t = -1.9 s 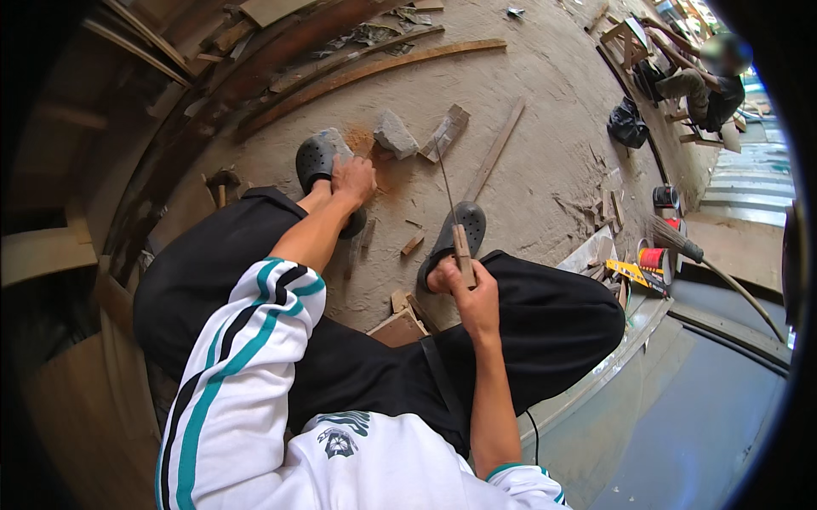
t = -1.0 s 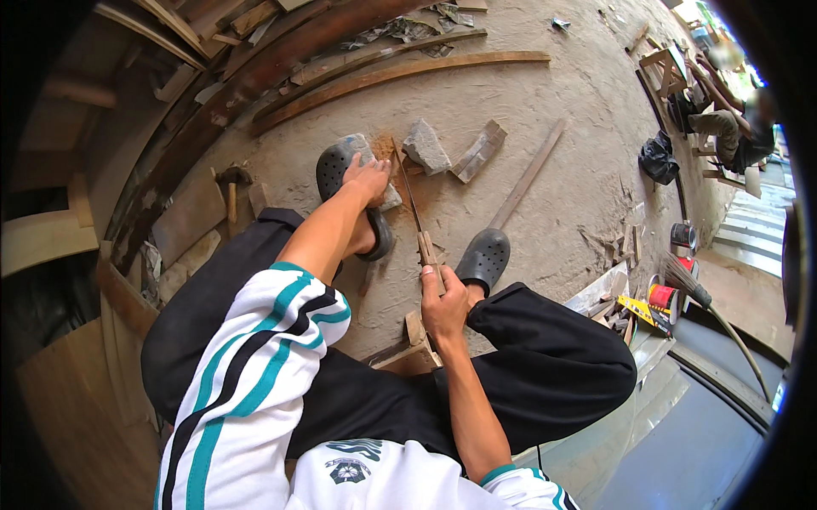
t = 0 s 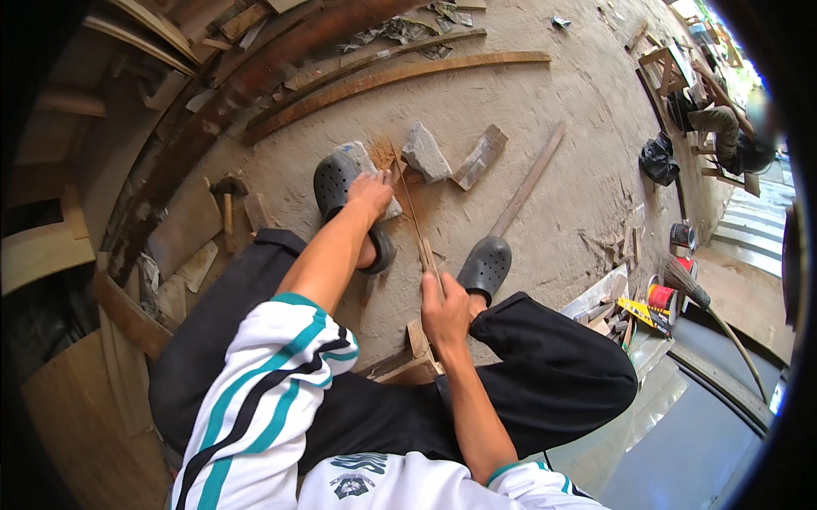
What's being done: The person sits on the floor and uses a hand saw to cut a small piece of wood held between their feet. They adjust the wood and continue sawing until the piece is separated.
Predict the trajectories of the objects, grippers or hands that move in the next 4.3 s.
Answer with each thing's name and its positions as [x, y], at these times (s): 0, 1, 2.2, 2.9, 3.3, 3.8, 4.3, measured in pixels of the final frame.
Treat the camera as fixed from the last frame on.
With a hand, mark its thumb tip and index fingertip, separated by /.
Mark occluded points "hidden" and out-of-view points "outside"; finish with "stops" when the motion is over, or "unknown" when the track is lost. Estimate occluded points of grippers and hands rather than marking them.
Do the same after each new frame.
hand saw with wooden handle: [416, 224] [421, 236] [427, 246] [424, 212] [420, 214] [405, 193] [403, 200]
small wood piece: [394, 172] [399, 169] [395, 166] [405, 177] [406, 181] [388, 174] [376, 199]
left hand: [385, 190]/[388, 173] [383, 196]/[388, 170] [377, 196]/[381, 166] [391, 201]/[399, 181] [391, 199]/[397, 178] [378, 196]/[378, 169] [372, 231]/[349, 216]
right hand: [430, 277]/[434, 292] [435, 271]/[425, 302] [445, 286]/[441, 316] [433, 246]/[430, 275] [428, 246]/[421, 278] [411, 230]/[405, 257] [413, 232]/[408, 258]

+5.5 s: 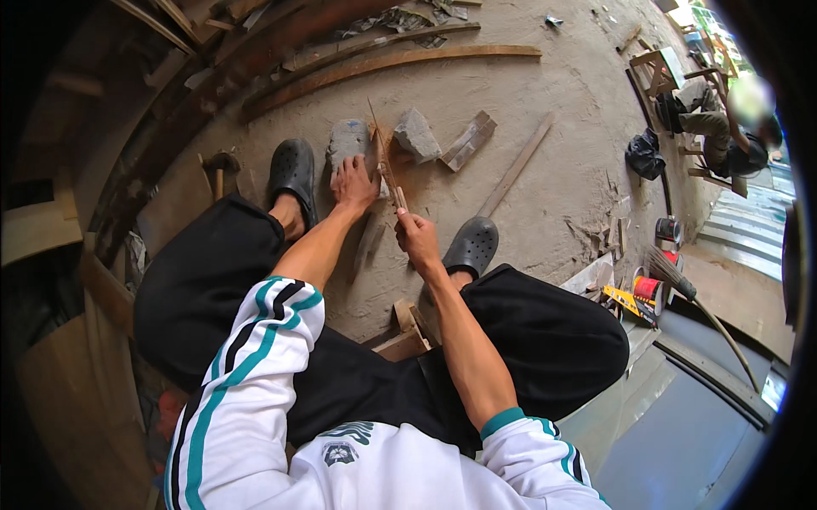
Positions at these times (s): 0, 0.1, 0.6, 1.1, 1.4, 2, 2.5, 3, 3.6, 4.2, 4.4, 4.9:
hand saw with wooden handle: [387, 168] [391, 173] [445, 162] [464, 183] [465, 182] [454, 178] [460, 144] [454, 92] [472, 116] [437, 102] [437, 105] [431, 111]
small wood piece: [379, 153] [382, 168] [390, 163] [388, 155] [390, 153] [390, 173] [334, 149] [311, 136] [371, 135] [368, 144] [368, 143] [379, 140]
left hand: [376, 168]/[359, 158] [377, 161]/[359, 152] [405, 173]/[392, 157] [408, 187]/[391, 159] [409, 173]/[388, 152] [397, 177]/[389, 180] [330, 161]/[321, 164] [317, 162]/[293, 143] [368, 157]/[357, 142] [373, 162]/[351, 133] [373, 159]/[349, 133] [380, 157]/[364, 127]
right hand: [401, 208]/[398, 229] [402, 208]/[399, 230] [451, 201]/[441, 224] [462, 215]/[448, 233] [462, 212]/[448, 231] [450, 207]/[437, 224] [448, 134]/[439, 152] [440, 56]/[440, 90] [464, 134]/[474, 150] [414, 159]/[433, 149] [412, 160]/[432, 150] [400, 160]/[422, 153]

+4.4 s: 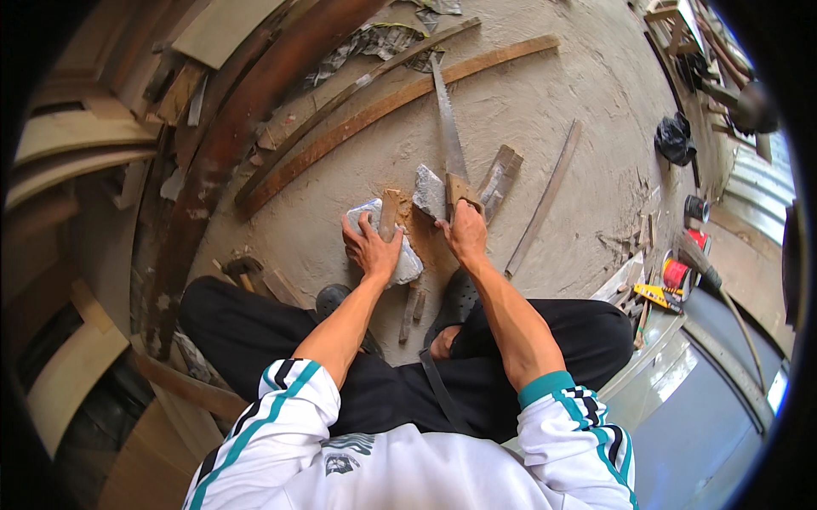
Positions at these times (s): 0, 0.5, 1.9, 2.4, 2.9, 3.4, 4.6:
hand saw with wooden handle: [453, 150] [449, 163] [480, 194] [471, 192] [440, 192] [468, 168] [499, 178]
small wood piece: [388, 217] [399, 212] [398, 200] [375, 198] [365, 197] [390, 203] [394, 195]
smaller angular grey stone: [429, 193] [425, 197] [436, 203] [428, 209] [402, 205] [407, 221] [407, 221]
left hand: [398, 232]/[365, 213] [405, 229]/[379, 201] [405, 211]/[389, 191] [385, 210]/[361, 189] [378, 212]/[356, 190] [391, 219]/[382, 193] [402, 208]/[385, 187]
right hand: [439, 223]/[458, 211] [426, 227]/[448, 217] [428, 226]/[453, 231] [420, 235]/[445, 233] [396, 237]/[422, 232] [424, 217]/[449, 217] [463, 221]/[486, 223]

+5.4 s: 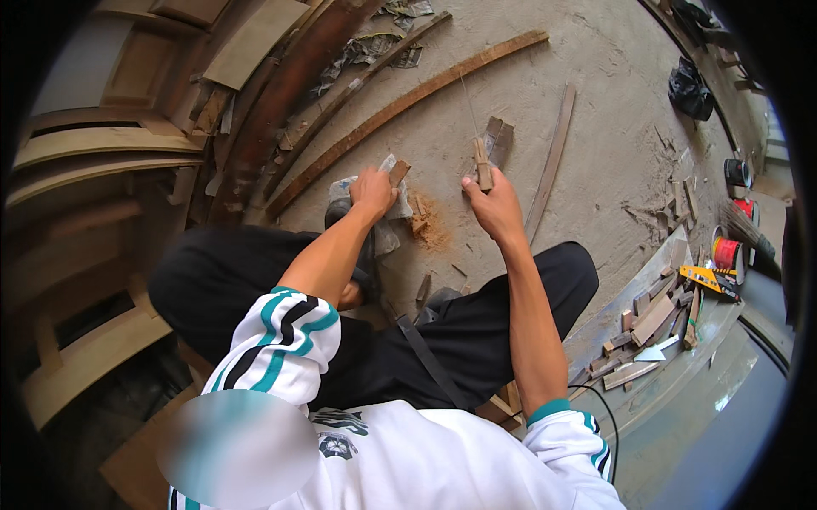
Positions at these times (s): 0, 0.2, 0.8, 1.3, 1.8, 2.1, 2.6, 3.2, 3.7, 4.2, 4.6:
hand saw with wooden handle: [477, 138] [472, 147] [421, 172] [427, 179] [412, 183] [405, 184] [407, 212] [411, 217] [412, 207] [409, 212] [408, 214]
long brown wooden plank: [396, 108] [396, 108] [396, 108] [396, 108] [396, 108] [396, 108] [396, 108] [396, 108] [396, 98] [323, 112] [323, 112]
left hand: [399, 192]/[385, 187] [399, 176]/[389, 173] [388, 159]/[386, 165] [390, 167]/[389, 172] [388, 154]/[390, 162] [387, 150]/[390, 162] [387, 148]/[388, 161] [389, 150]/[389, 163] [380, 130]/[377, 126] [386, 148]/[382, 155] [388, 155]/[385, 164]
right hand: [464, 178]/[478, 182] [464, 190]/[472, 202] [426, 223]/[415, 240] [435, 220]/[421, 242] [417, 225]/[416, 252] [412, 228]/[413, 255] [410, 256]/[408, 281] [414, 259]/[416, 288] [421, 256]/[417, 285] [415, 252]/[413, 280] [411, 256]/[410, 283]

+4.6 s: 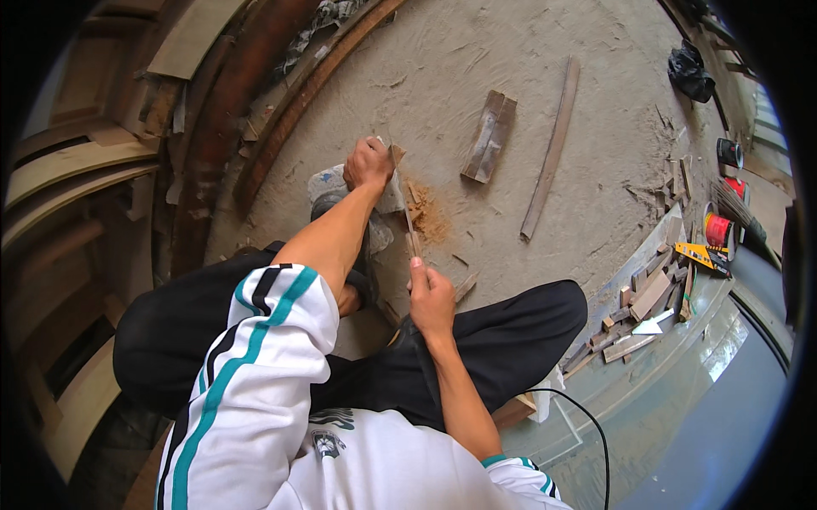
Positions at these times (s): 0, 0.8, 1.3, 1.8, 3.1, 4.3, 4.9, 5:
hand saw with wooden handle: [406, 210] [406, 201] [408, 225] [399, 171] [407, 219] [401, 195] stops
right hand: [416, 260]/[414, 287] [418, 246]/[417, 277] [418, 269]/[420, 295] [415, 229]/[417, 257] [416, 267]/[419, 295] [409, 246]/[412, 271] stops

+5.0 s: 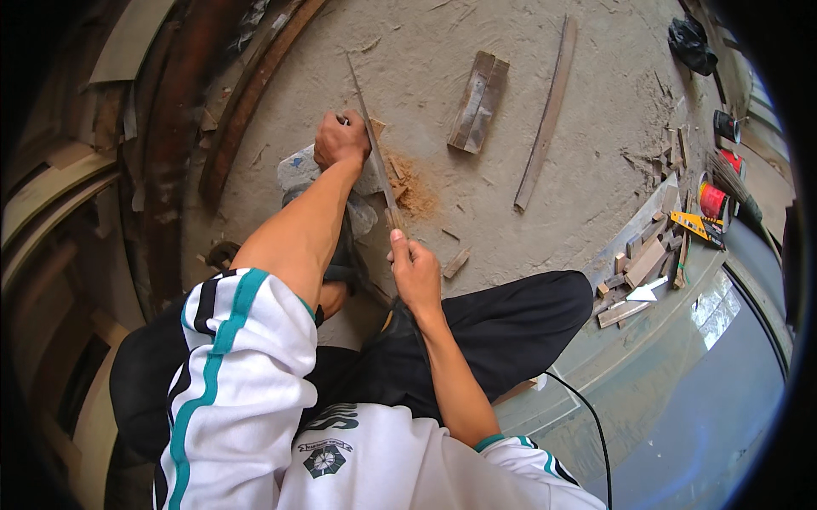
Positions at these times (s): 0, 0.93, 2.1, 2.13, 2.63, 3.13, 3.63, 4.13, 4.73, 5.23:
hand saw with wooden handle: [382, 176] [384, 174] [386, 193] [378, 147] [381, 148] [388, 159] [476, 188] [491, 195] [390, 178] [379, 161]
small wood piece: [374, 131] [375, 132] [370, 135] [377, 134] [374, 132] [371, 134] [375, 126] [358, 147] [358, 147] [371, 132]
left hand: [347, 111]/[342, 125] [347, 110]/[341, 123] [341, 114]/[337, 129] [345, 114]/[340, 128] [347, 112]/[342, 122] [347, 108]/[342, 119] [363, 103]/[348, 101] [421, 183]/[420, 158] [338, 102]/[331, 106] [347, 98]/[343, 114]
right hand: [396, 229]/[397, 260] [399, 216]/[401, 248] [403, 240]/[400, 273] [400, 225]/[399, 259] [399, 202]/[399, 241] [418, 196]/[408, 242] [492, 232]/[467, 269] [497, 231]/[479, 263] [402, 214]/[401, 247] [391, 214]/[395, 243]

